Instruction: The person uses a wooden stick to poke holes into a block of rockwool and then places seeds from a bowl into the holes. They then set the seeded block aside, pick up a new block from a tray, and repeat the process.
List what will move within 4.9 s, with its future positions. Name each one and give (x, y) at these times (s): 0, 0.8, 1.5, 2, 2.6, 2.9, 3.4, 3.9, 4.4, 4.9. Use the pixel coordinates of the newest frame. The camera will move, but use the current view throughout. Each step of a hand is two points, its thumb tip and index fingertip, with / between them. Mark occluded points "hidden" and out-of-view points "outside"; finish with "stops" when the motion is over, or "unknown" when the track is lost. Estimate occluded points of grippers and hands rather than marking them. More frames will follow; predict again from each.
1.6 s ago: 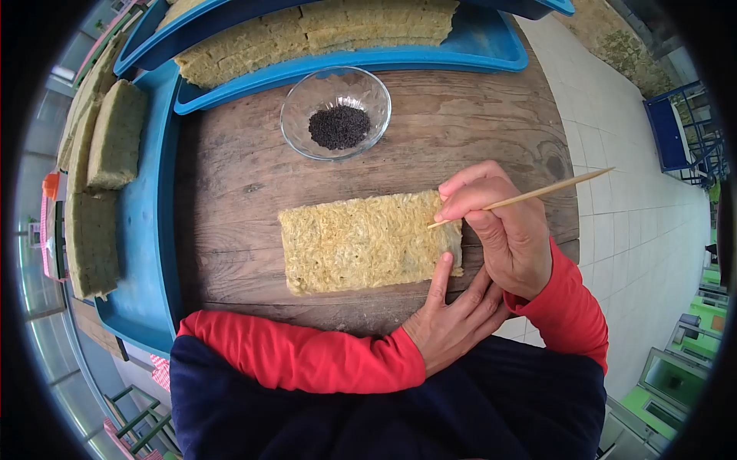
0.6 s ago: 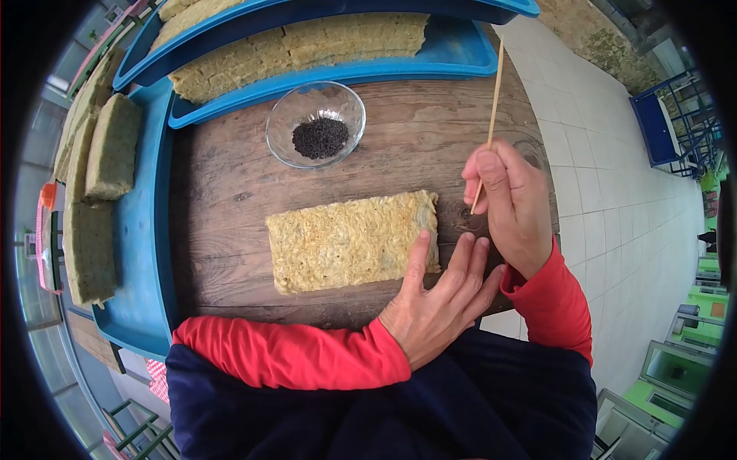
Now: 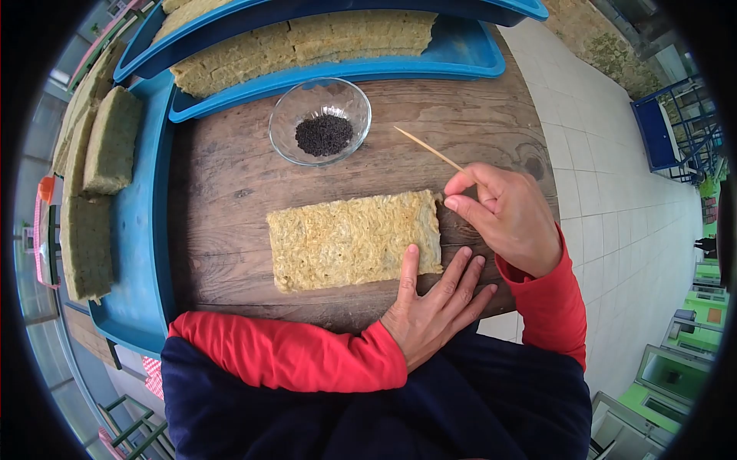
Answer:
thin wooden stick: (449, 162) (516, 204) (494, 191) (499, 190) (494, 194) (492, 194) (509, 161) (507, 170) stops
left hand: (457, 317)/(490, 286) (459, 316)/(488, 286) (460, 318)/(480, 288) (458, 317)/(482, 288) (458, 316)/(480, 288) (458, 316)/(480, 288) (459, 324)/(486, 285) (456, 327)/(475, 268) (456, 328)/(472, 264) (454, 330)/(471, 263)
right hand: (455, 201)/(458, 194) (451, 200)/(440, 204) (421, 212)/(416, 207) (427, 210)/(421, 210) (423, 216)/(416, 211) (420, 213)/(417, 214) (449, 184)/(444, 179) (442, 192)/(435, 190) stops

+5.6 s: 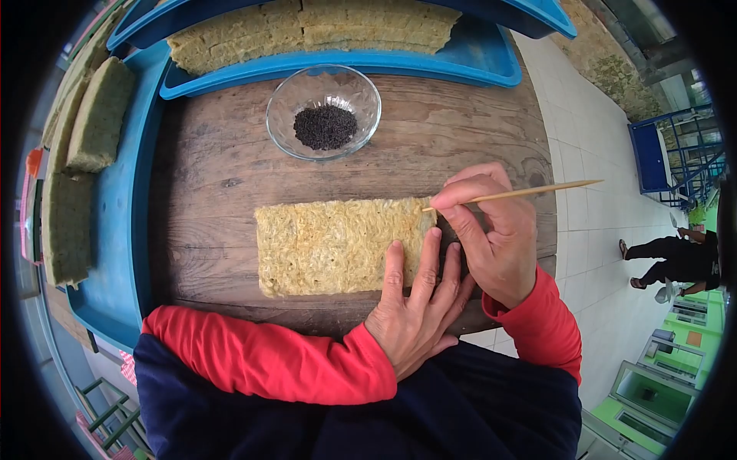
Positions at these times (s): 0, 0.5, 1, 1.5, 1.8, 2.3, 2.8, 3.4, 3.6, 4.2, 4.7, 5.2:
thin wooden stick: (515, 193) (514, 194) (513, 193) (515, 194) (534, 191) (477, 186) (470, 193) (474, 191) (467, 194) (488, 182) (453, 178) (452, 202)
left hand: (442, 341)/(467, 274) (443, 342)/(466, 274) (444, 340)/(464, 275) (442, 341)/(468, 276) (442, 340)/(476, 291) unknown
right hand: (445, 203)/(440, 202) (443, 204)/(439, 205) (440, 205)/(436, 206) (443, 205)/(439, 206) (461, 198)/(452, 197) (398, 204)/(385, 197) (392, 208)/(380, 203) (394, 207)/(383, 203) (389, 210)/(378, 205) (405, 201)/(393, 196) (382, 213)/(369, 213) (375, 223)/(362, 222)

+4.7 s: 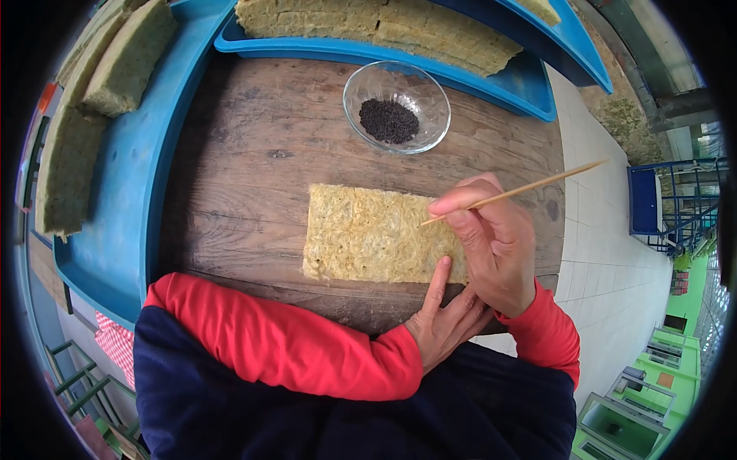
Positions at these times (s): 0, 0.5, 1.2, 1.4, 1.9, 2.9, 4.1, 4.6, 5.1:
thin wooden stick: (515, 192) (513, 211) (509, 215) (506, 214) (498, 172) (483, 186) (465, 191) (463, 203) (474, 177)
right hand: (447, 211)/(436, 209) (440, 219)/(431, 216) (432, 221)/(424, 215) (430, 219)/(422, 216) (416, 193)/(406, 189) (403, 200)/(394, 196) (383, 211)/(373, 207) (377, 221)/(369, 215) (389, 199)/(377, 195)

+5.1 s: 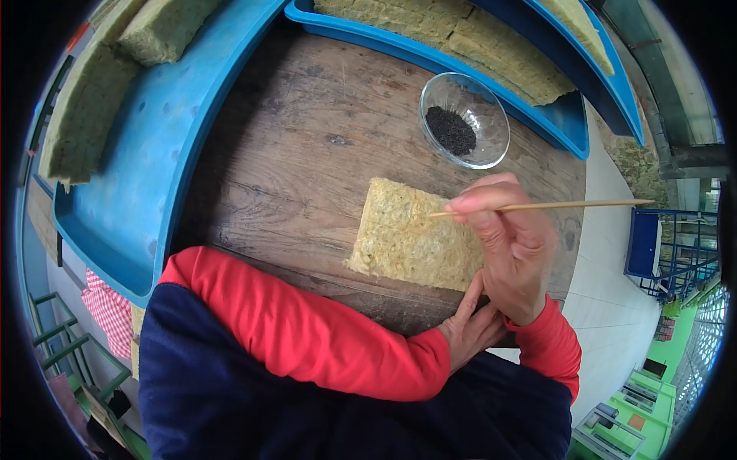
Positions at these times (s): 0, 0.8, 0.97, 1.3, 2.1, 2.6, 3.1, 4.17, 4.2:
thin wooden stick: (541, 205) (506, 192) (504, 189) (531, 205) (491, 213) (495, 202) (553, 202) (550, 245) (548, 242)
right hand: (460, 209)/(451, 203) (431, 195)/(417, 185) (431, 194)/(415, 185) (439, 200)/(427, 192) (403, 220)/(393, 210) (408, 214)/(399, 204) (469, 202)/(456, 192) (543, 284)/(555, 260) (539, 284)/(549, 262)

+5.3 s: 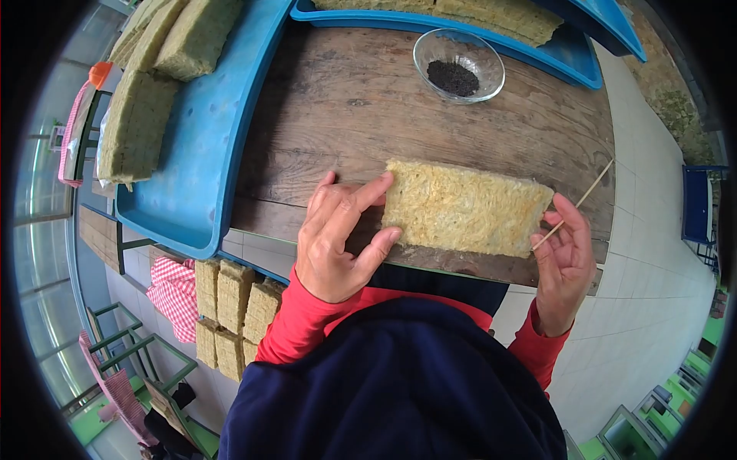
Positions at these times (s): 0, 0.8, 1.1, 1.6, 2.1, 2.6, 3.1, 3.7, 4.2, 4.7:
yellow rockwool block: (465, 209) (466, 207) (466, 209) (466, 207) (468, 209) (468, 206) (471, 201) (470, 207) (497, 9) outside
left hand: (394, 232)/(389, 176) (395, 225)/(386, 172) (394, 224)/(387, 174) (398, 221)/(384, 175) (399, 231)/(387, 183) (402, 230)/(386, 179) (401, 220)/(387, 168) (323, 192)/(313, 159) (327, 190)/(317, 156) (329, 189)/(316, 154)
right hand: (535, 237)/(554, 199) (534, 235)/(554, 198) (538, 237)/(557, 201) (553, 231)/(556, 200) (545, 229)/(555, 198) (537, 228)/(549, 197) (551, 228)/(560, 193) (491, 236)/(507, 164) (533, 124)/outside outside

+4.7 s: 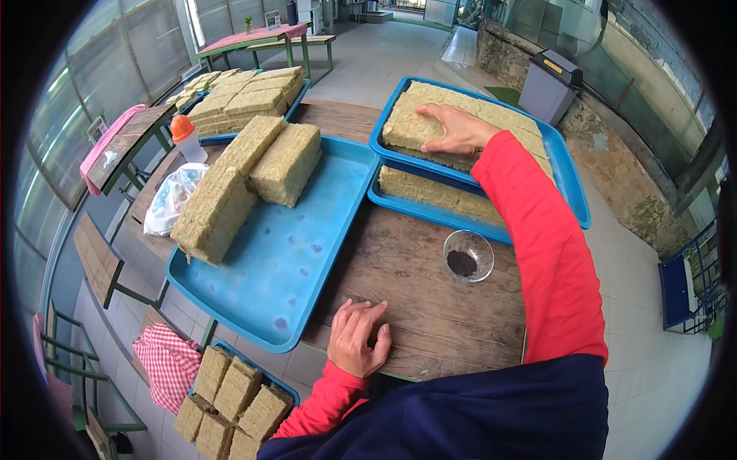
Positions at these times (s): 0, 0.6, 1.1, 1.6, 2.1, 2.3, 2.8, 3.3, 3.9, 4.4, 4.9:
yellow rockwool block: (283, 154) (283, 154) (281, 155) (286, 139) (466, 332) stops
left hand: (384, 326)/(383, 304) (387, 327)/(387, 305) (387, 326)/(387, 304) (385, 325)/(384, 304) (379, 320)/(381, 297) (390, 329)/(392, 307) (425, 354)/(427, 331) (398, 338)/(413, 331) (402, 344)/(415, 335) stops
right hand: (423, 148)/(418, 109) (404, 129)/(398, 94) (288, 140)/(311, 133) (298, 136)/(335, 117) (482, 323)/(458, 303) (482, 311)/(477, 295) (474, 255)/(472, 254) (474, 320)/(476, 317) (437, 342)/(441, 337) (439, 340)/(442, 336) (443, 337)/(446, 333)

